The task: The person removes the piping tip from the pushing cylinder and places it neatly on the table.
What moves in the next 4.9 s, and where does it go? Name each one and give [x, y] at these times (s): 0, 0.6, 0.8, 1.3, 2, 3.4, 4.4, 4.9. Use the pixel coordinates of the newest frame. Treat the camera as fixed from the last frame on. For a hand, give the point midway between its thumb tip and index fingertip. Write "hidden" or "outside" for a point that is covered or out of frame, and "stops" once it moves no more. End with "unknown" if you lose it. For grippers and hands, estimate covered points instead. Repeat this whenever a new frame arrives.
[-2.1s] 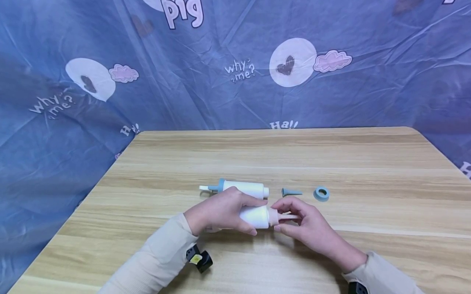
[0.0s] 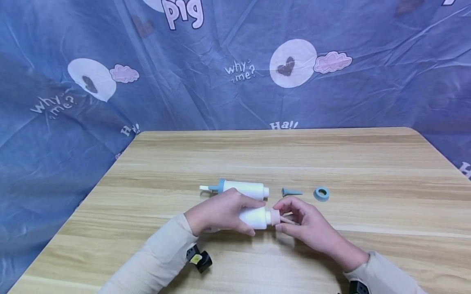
pink screw ring: [275, 216] [275, 216] [275, 215] [277, 214] [277, 214] [275, 211] [274, 208] [269, 203]
pink piping tip: [287, 220] [287, 219] [287, 219] [288, 218] [288, 218] hidden hidden [278, 208]
left hand: [264, 222] [260, 223] [260, 223] [259, 224] [260, 226] [278, 214] [279, 210] [274, 205]
right hand: [280, 221] [280, 220] [280, 220] [282, 219] [282, 218] [281, 215] [281, 213] [286, 212]

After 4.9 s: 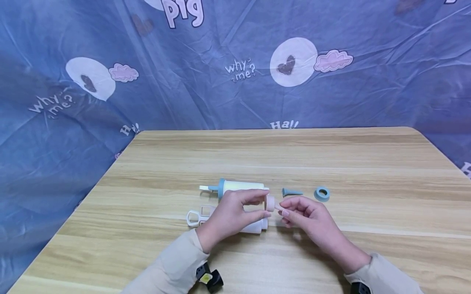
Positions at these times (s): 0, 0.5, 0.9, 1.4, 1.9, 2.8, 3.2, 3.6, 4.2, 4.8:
pink screw ring: [270, 203] [269, 202] [270, 203] [271, 205] [273, 209] [275, 211] [277, 210] [275, 206] [276, 210] [276, 211]
pink piping tip: [279, 208] [280, 204] [280, 203] [279, 205] [266, 209] [266, 211] [268, 209] [267, 207] [268, 210] [268, 211]
left hand: [275, 205] [274, 204] [275, 203] [277, 207] [277, 211] [280, 214] [281, 212] [280, 209] [280, 213] [281, 214]

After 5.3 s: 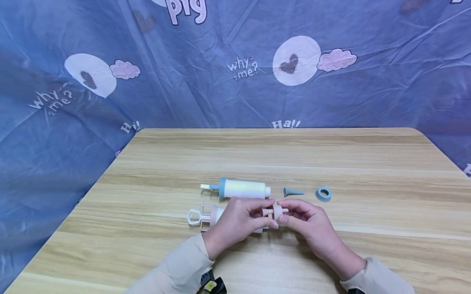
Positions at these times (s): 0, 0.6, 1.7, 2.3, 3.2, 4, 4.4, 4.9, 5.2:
pink screw ring: [278, 212] [279, 213] [297, 207] [314, 204] [342, 206] [336, 217] [333, 217] stops
pink piping tip: [269, 212] [270, 211] [278, 208] [291, 209] [307, 215] [309, 221] stops
left hand: [282, 215] [283, 215] [288, 213] [298, 213] [316, 220] [315, 225] stops
right hand: [284, 213] [285, 213] [303, 207] [323, 204] [350, 205] [340, 215] [335, 216] stops

